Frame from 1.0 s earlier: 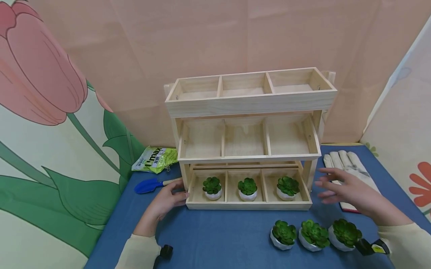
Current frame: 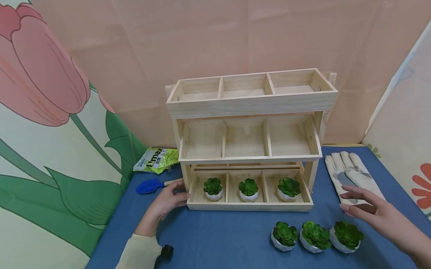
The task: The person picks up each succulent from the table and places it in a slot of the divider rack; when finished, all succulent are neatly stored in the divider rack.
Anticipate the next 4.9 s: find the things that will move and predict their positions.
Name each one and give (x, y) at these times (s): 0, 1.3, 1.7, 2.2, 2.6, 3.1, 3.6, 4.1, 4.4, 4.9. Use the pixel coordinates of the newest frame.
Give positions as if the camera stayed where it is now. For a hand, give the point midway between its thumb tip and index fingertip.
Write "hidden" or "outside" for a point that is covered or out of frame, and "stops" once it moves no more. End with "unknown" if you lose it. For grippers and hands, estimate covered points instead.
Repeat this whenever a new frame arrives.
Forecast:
green succulent in white pot: (346, 237) (346, 237) (346, 237) (347, 237) (347, 236) (347, 235) (347, 224) (332, 212) (320, 202) (306, 189)
right hand: (338, 194) (338, 227) (338, 231) (338, 234) (340, 236) (342, 234) (339, 220) (325, 209) (314, 200) (301, 188)

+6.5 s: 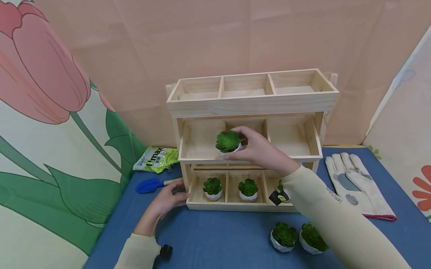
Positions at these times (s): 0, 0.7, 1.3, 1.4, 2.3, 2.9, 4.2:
green succulent in white pot: (228, 143) (202, 135) (194, 139) (193, 139) (194, 140) (197, 147) (197, 147)
right hand: (224, 146) (198, 137) (190, 142) (191, 140) (191, 140) (198, 142) (252, 149)

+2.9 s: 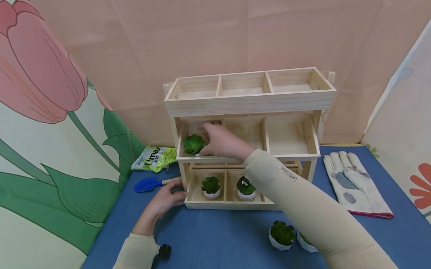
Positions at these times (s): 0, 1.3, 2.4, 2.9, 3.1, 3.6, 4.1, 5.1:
green succulent in white pot: (305, 242) (305, 242) (305, 242) (305, 242) (305, 242) (305, 242) (316, 236) (320, 229)
right hand: (196, 141) (250, 148) (301, 193) (310, 218) (313, 226) (311, 235) (307, 235) (311, 230)

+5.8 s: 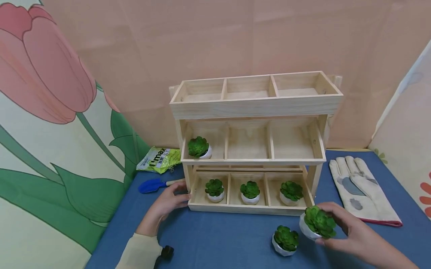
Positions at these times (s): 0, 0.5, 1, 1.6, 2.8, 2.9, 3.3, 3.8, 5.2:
green succulent in white pot: (317, 223) (310, 202) (297, 172) (282, 150) (245, 132) (245, 132) (241, 134) (241, 134) (244, 138)
right hand: (310, 222) (304, 202) (291, 173) (277, 153) (239, 136) (239, 136) (235, 135) (236, 136) (241, 140)

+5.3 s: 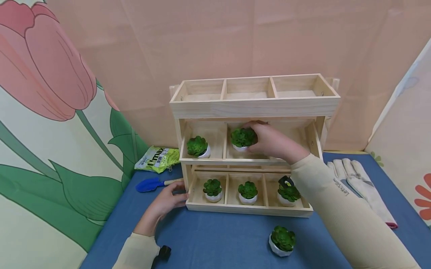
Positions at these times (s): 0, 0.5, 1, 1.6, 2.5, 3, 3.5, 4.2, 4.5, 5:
green succulent in white pot: (243, 138) (242, 143) (239, 148) stops
right hand: (241, 140) (243, 142) (249, 139) (262, 148) (288, 188) (288, 221) (289, 238) (280, 241) stops

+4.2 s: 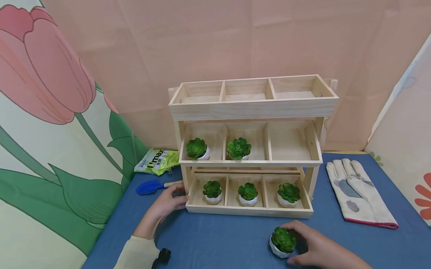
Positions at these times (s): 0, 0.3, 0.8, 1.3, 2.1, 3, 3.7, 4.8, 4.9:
green succulent in white pot: (283, 242) (283, 242) (283, 243) (286, 240) (290, 231) (305, 191) (306, 151) (287, 135) (286, 135)
right hand: (280, 242) (278, 242) (278, 242) (280, 239) (285, 229) (300, 192) (301, 154) (282, 134) (281, 134)

